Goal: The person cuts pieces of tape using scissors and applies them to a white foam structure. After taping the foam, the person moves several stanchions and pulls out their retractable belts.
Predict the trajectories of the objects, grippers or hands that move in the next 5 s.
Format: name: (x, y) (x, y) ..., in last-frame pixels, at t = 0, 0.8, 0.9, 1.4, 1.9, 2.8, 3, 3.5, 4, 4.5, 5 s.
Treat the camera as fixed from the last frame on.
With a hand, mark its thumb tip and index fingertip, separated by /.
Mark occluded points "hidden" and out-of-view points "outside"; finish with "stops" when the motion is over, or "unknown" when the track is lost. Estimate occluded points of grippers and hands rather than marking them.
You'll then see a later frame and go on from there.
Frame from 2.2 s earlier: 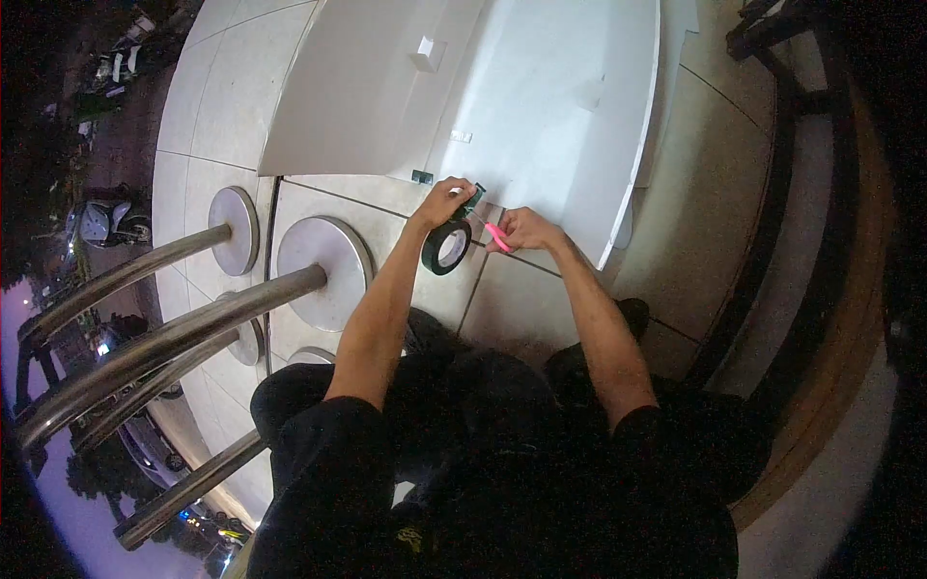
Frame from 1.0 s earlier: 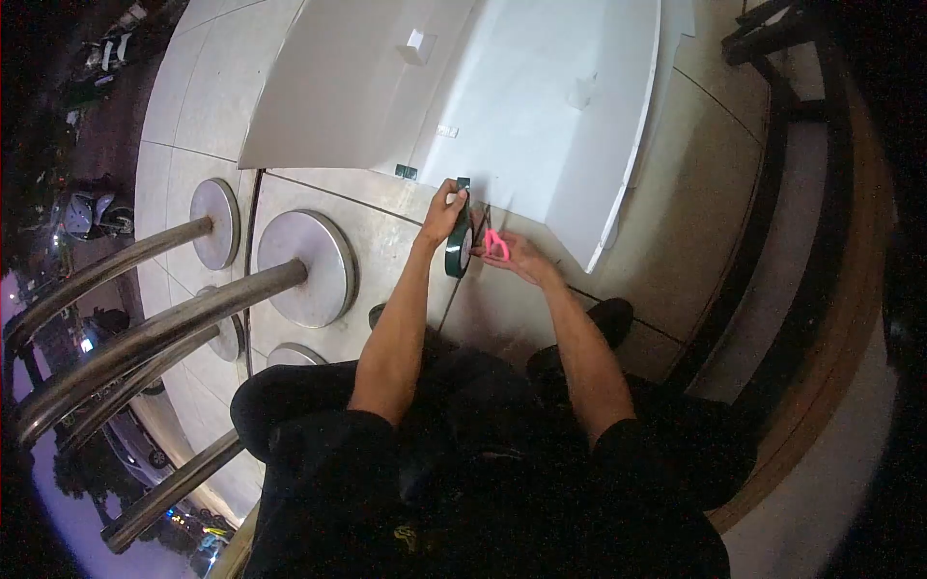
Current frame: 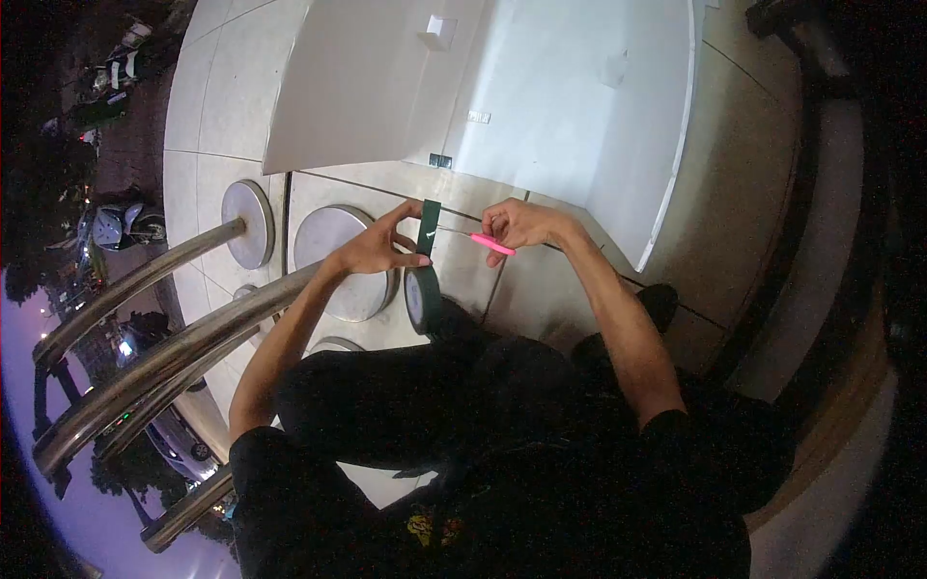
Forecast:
roll of dark green tape: (422, 300) (418, 184) (411, 194) (421, 222) (421, 271) (401, 283) (399, 307) (413, 299) (394, 304) (402, 302) (407, 269)
pink-handled scissors: (481, 239) (503, 219) (491, 218) (465, 194) (452, 230) (426, 221) (435, 230) (433, 236) (433, 221) (443, 217) (459, 221)
left hand: (429, 260)/(434, 204) (433, 217)/(409, 193) (421, 208)/(401, 188) (409, 208)/(394, 158) (414, 242)/(391, 154) (390, 265)/(354, 170) (389, 277)/(350, 186) (390, 277)/(346, 187) (389, 284)/(370, 181) (407, 286)/(396, 181) (415, 256)/(404, 168)
right hand: (492, 258)/(494, 239) (497, 246)/(508, 220) (481, 237)/(493, 200) (447, 223)/(444, 194) (445, 257)/(419, 232) (411, 250)/(413, 227) (431, 255)/(427, 222) (438, 272)/(425, 231) (451, 261)/(452, 213) (459, 253)/(464, 211) (465, 248)/(479, 219)

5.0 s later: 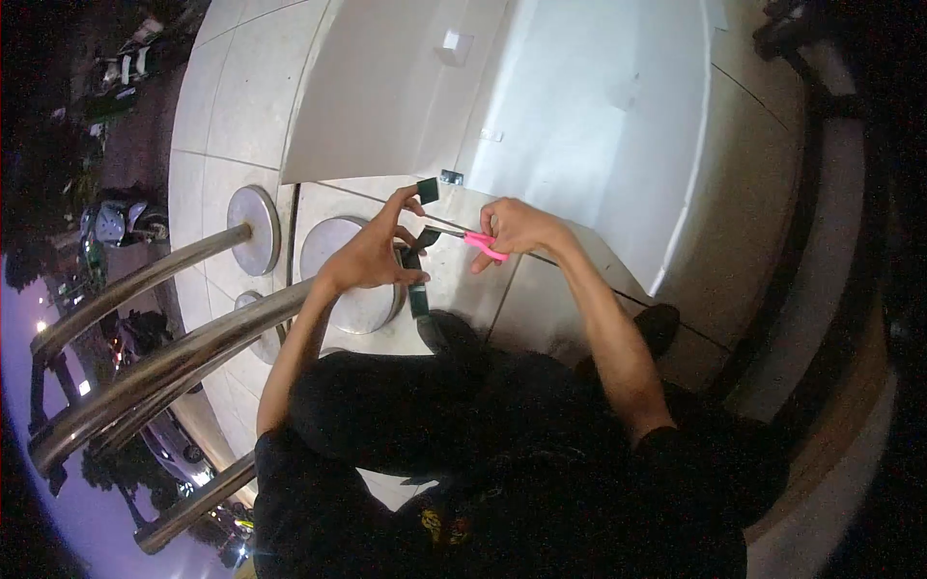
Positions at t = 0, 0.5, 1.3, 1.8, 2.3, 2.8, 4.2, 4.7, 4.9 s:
roll of dark green tape: (417, 287) (447, 271) (445, 262) stops
pink-handled scissors: (475, 240) (514, 235) stops
cut piece of green tape: (427, 190) (530, 251) (653, 341) (655, 265) (689, 255) (656, 243) (654, 235) (650, 234) (646, 234)
left hand: (431, 275)/(423, 185) (483, 266)/(479, 261) (655, 340)/(645, 344) (657, 269)/(649, 261) (674, 253)/(662, 255) (657, 243)/(650, 246) (654, 237)/(646, 237) (652, 235)/(642, 240) (650, 236)/(638, 242)
right hand: (480, 268)/(494, 239) (516, 255)/(521, 240) (751, 343)/(749, 309) (663, 268)/(663, 271) (696, 255)/(691, 259) (665, 243)/(660, 250) (657, 236)/(658, 242) (650, 238)/(657, 237) (646, 242)/(649, 238)

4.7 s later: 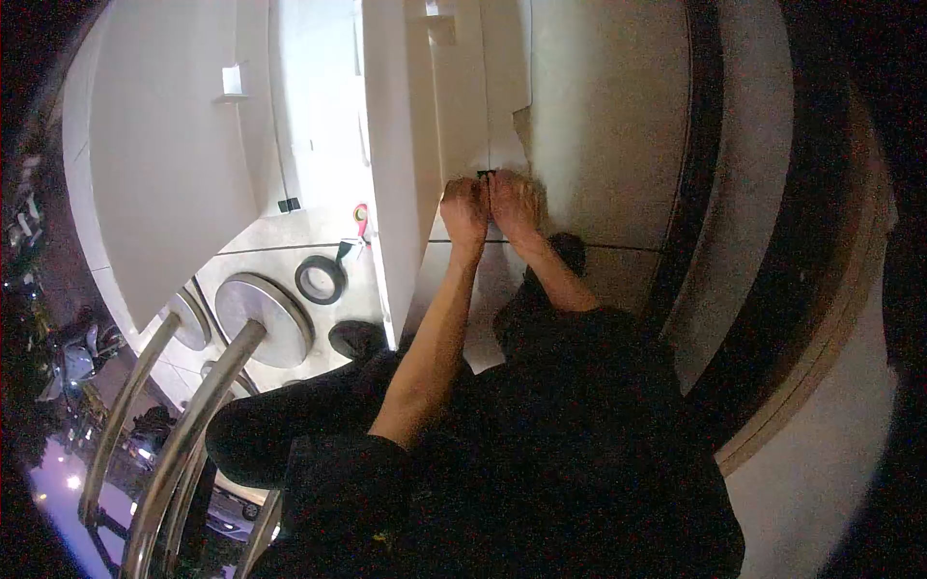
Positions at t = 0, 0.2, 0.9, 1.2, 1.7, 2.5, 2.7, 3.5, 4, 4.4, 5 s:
roll of dark green tape: (320, 279) (320, 279) (320, 279) (320, 279) (320, 279) (320, 279) (320, 279) (331, 275) (325, 277) (317, 260) (304, 341)
pink-handled scissors: (361, 229) (361, 229) (361, 229) (361, 229) (361, 229) (361, 229) (361, 229) (390, 251) (395, 256) (411, 256) (402, 301)
left hand: (486, 177)/(479, 186) (486, 177)/(476, 188) (486, 173)/(470, 190) (481, 166)/(483, 183) (477, 169)/(473, 194) (449, 228)/(445, 236) (371, 245)/(355, 246) (359, 263)/(349, 253) (354, 268)/(353, 257) (350, 267)/(349, 260) (279, 330)/(271, 326)
right hand: (488, 178)/(499, 172) (490, 182)/(495, 173) (493, 169)/(509, 183) (493, 170)/(510, 180) (484, 172)/(497, 176) (486, 174)/(512, 180) (488, 172)/(506, 182) (411, 254)/(400, 230) (420, 244)/(414, 236) (418, 253)/(413, 240) (415, 316)/(401, 276)

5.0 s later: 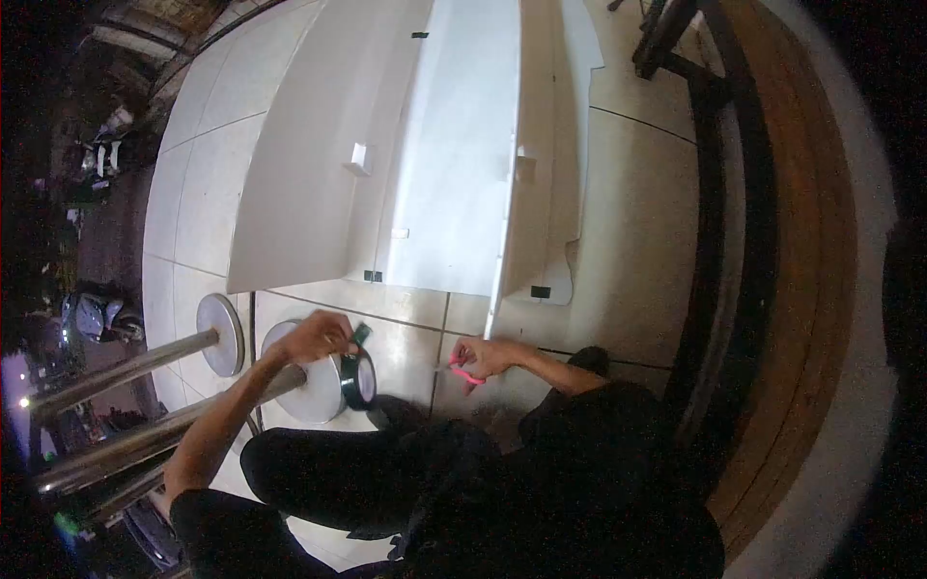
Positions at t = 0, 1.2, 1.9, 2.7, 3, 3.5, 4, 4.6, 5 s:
roll of dark green tape: (358, 379) (220, 392) (217, 422) (186, 395) (175, 383) (193, 368) (209, 354) (360, 323) (397, 306)
pink-handled scissors: (459, 369) (224, 317) (239, 399) (165, 284) (166, 290) (172, 282) (213, 280) (387, 310) (400, 303)
cut piece of green tape: hidden hidden hidden hidden hidden hidden (160, 319) (227, 309) (162, 212)
left hand: (351, 348)/(345, 343) (137, 400)/(129, 379) (128, 414)/(130, 386) (122, 386)/(119, 369) (120, 385)/(118, 369) unknown
right hand: (466, 388)/(458, 356) (248, 375)/(189, 285) (247, 435)/(225, 388) (188, 331)/(135, 268) (185, 326)/(135, 269) (190, 318)/(154, 264) (223, 298)/(199, 255) (386, 308)/(375, 291) (412, 313)/(407, 300)

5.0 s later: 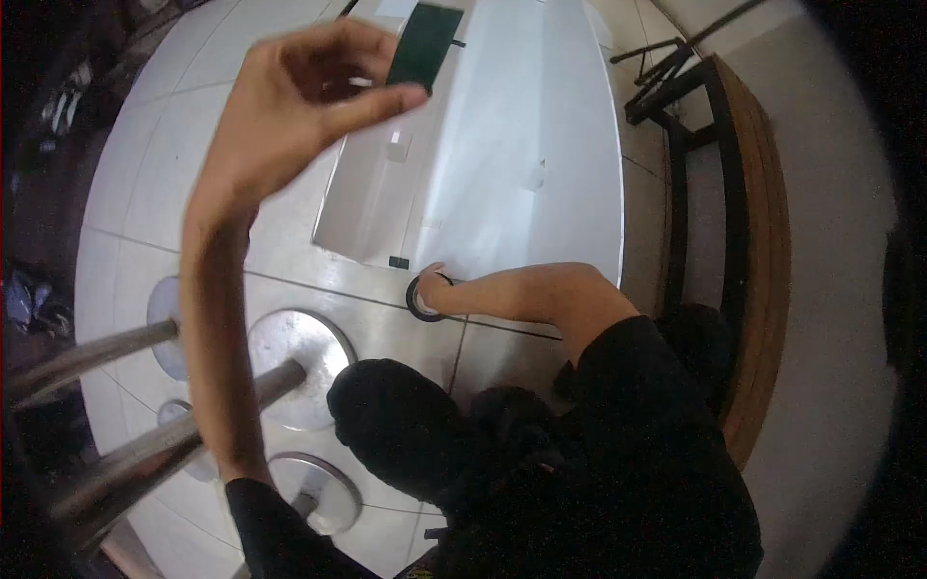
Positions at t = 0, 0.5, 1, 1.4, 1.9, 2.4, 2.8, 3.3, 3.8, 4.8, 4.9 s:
cut piece of green tape: (423, 48) (629, 1) (652, 37) (660, 52) (617, 70) (582, 76) stops
left hand: (410, 94)/(406, 74) outside (721, 18)/(698, 4) (651, 47)/(647, 44) (543, 20)/(536, 21) (501, 145)/(476, 118) (500, 145)/(479, 116) stops
right hand: (443, 304)/(434, 291) (380, 299)/(379, 294) outside (669, 56)/(668, 50) (613, 70)/(628, 72) (580, 74)/(599, 81) (573, 72)/(597, 77) (574, 76)/(597, 75) (577, 75)/(598, 69) (576, 76)/(598, 87) (578, 75)/(597, 87)

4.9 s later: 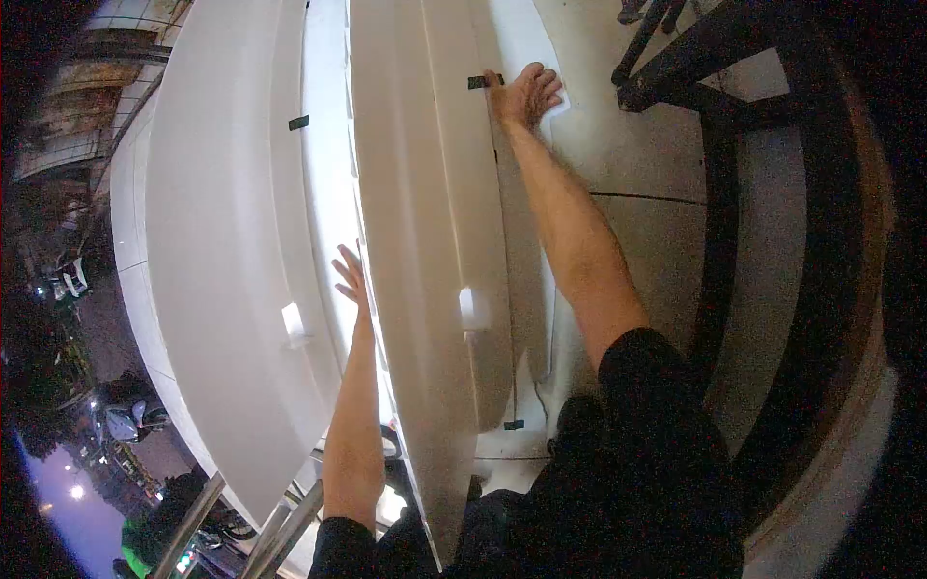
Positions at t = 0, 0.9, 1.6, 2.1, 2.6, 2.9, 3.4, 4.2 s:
roll of dark green tape: (390, 441) (390, 441) (390, 441) (390, 441) (390, 441) (391, 440) (394, 430) (383, 473)
right hand: (486, 69)/(532, 70) (475, 132)/(523, 78) (158, 345)/(212, 167) (256, 458)/(259, 432) (426, 435)/(429, 419) (440, 446)/(433, 434) (423, 446)/(421, 429) (423, 444)/(413, 433)

